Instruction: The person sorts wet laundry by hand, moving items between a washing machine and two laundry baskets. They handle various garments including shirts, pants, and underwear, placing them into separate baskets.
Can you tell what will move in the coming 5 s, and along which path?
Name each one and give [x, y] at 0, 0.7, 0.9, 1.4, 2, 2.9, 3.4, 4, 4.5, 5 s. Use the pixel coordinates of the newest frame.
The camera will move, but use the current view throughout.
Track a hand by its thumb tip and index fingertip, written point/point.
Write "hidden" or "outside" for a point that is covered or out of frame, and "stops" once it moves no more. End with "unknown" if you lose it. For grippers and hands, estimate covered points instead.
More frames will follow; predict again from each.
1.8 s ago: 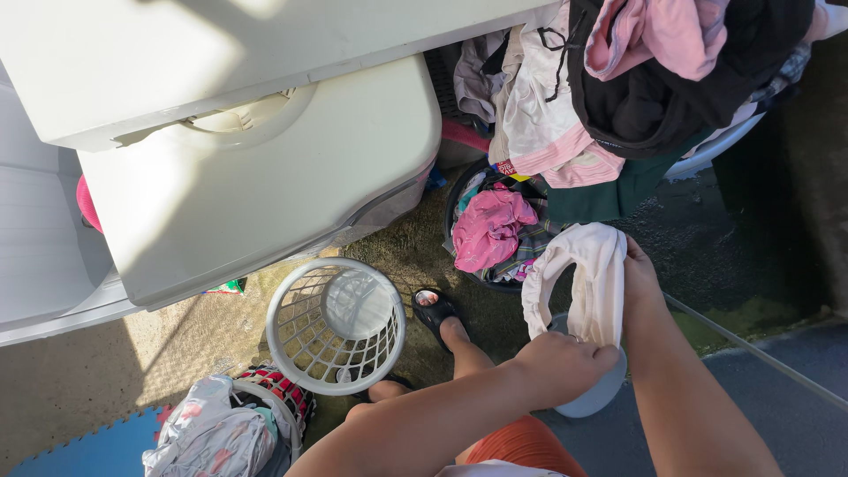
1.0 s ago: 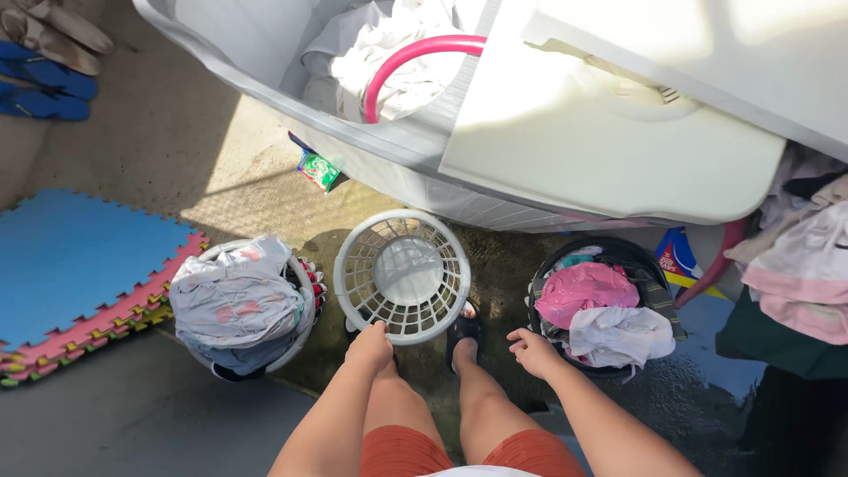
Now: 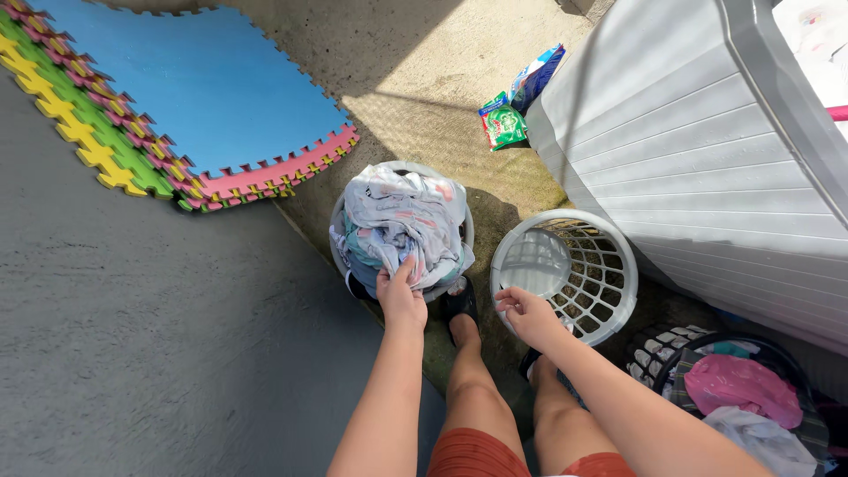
pale blue printed garment: [404, 223] [604, 282] [620, 295] [622, 313] [631, 340] [793, 444] stops
teal garment: [358, 246] [358, 246] [358, 246] [358, 246] [358, 246] [358, 246] [358, 246] [453, 276] [523, 300] [614, 386]
left hand: [409, 257]/[403, 254] [685, 309]/[664, 291] [768, 340]/[738, 321] [832, 356]/[791, 333] [806, 409]/[788, 391] [626, 387]/[622, 375] [472, 294]/[464, 281] [498, 317]/[485, 314] [397, 255]/[384, 254] [594, 347]/[605, 338]
right hand: [510, 311]/[499, 295] [620, 366]/[690, 336] [654, 382]/[706, 350] [738, 476]/[741, 453] outside [718, 448]/[733, 422] [631, 355]/[624, 340] [514, 292]/[507, 286] [549, 302]/[544, 294] [684, 431]/[689, 404]

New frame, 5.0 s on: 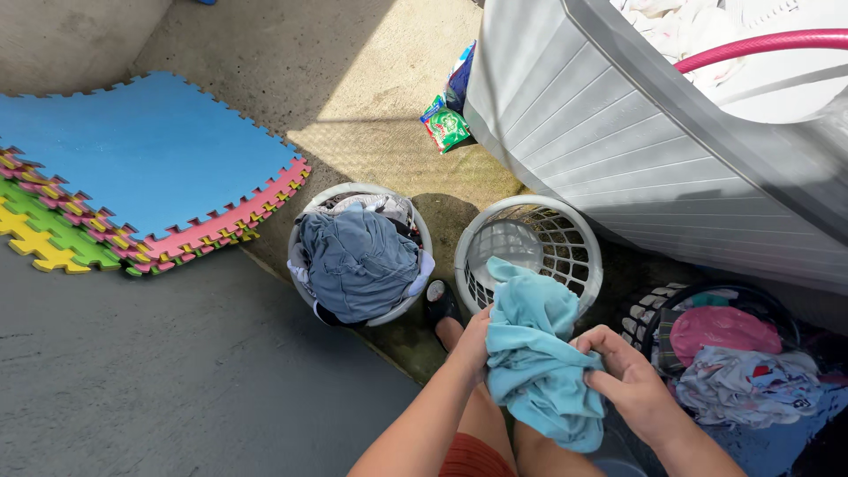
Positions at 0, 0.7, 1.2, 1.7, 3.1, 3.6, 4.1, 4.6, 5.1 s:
teal garment: [541, 355] [758, 402] stops
slate blue garment: [358, 262] [358, 262] [358, 262] [358, 262] [489, 281] [493, 244] [638, 288] outside outside
grey shorts with black lettered band: hidden hidden hidden hidden [327, 223] [491, 308] outside outside outside
left hand: [503, 316]/[516, 306] [646, 422]/[638, 407] [545, 377]/[541, 367] [385, 298]/[365, 281] [385, 274]/[372, 258] [555, 401]/[539, 348] outside [738, 369]/[743, 335] [746, 398]/[748, 367]
right hand: [583, 381]/[583, 352] [749, 476]/[828, 437] [656, 445]/[679, 401] [568, 324]/[573, 294] [451, 308]/[467, 305] [560, 322]/[565, 292] outside unknown

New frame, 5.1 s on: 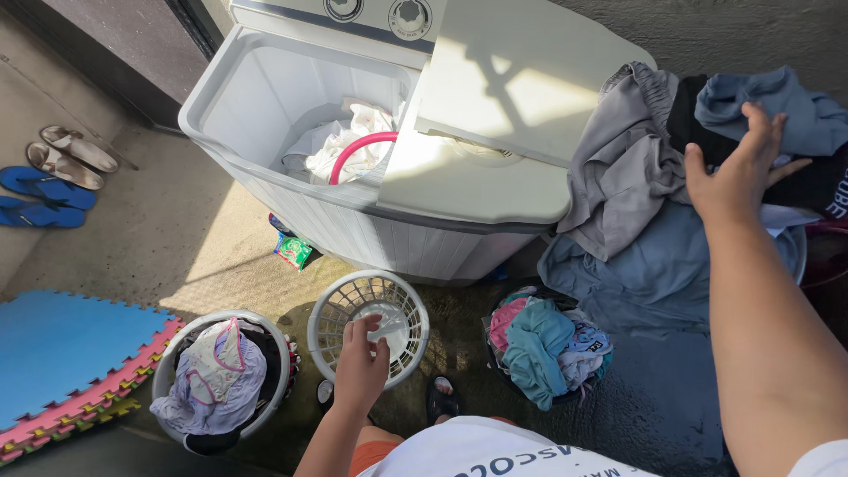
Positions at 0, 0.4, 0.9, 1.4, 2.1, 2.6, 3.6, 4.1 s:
floral pink-trimmed underwear bunch: [219, 362] [219, 362] [219, 362] [202, 352] [276, 353] [296, 199] [289, 349] [247, 374]
lavender patterned underwear: [208, 395] [208, 395] [208, 395] [208, 395] [208, 368] [218, 374] [188, 384] [163, 384]
left hand: [384, 339]/[380, 318] [309, 379]/[302, 361] [221, 412]/[210, 409] [176, 378]/[174, 380] [187, 377]/[177, 390] [181, 390]/[176, 391] [137, 407]/[133, 384] [91, 432]/[83, 440]
right hand: [688, 149]/[743, 107] [428, 267]/[427, 245] [220, 419]/[196, 405] [189, 386]/[193, 363] [231, 332]/[239, 340] [208, 181]/[222, 176] [210, 342]/[225, 319] [171, 360]/[175, 355]

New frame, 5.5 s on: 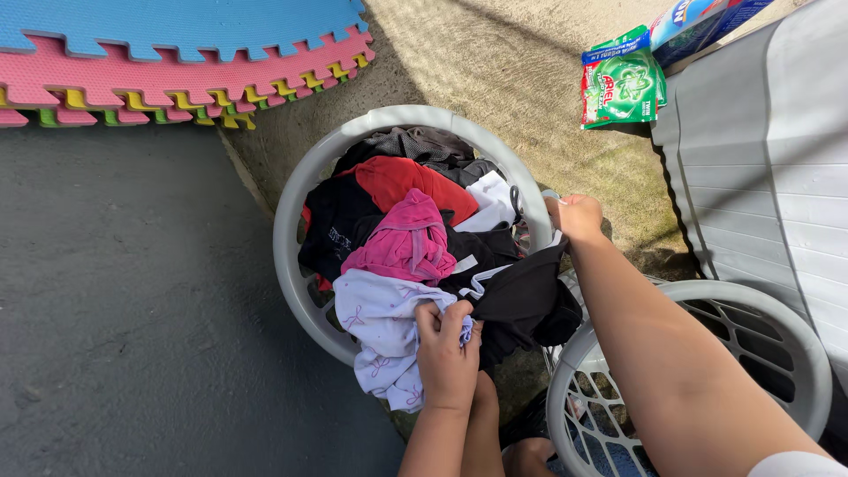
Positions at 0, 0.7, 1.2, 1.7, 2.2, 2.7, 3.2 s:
lavender patterned underwear: [391, 331] [272, 460] hidden hidden hidden hidden hidden
black underwear: [519, 305] outside hidden hidden hidden hidden hidden
small white cloth: [490, 203] [511, 292] hidden hidden hidden hidden hidden
left hand: [483, 323]/[470, 308] outside unknown
right hand: [542, 198]/[554, 204] [512, 290]/[529, 268] unknown

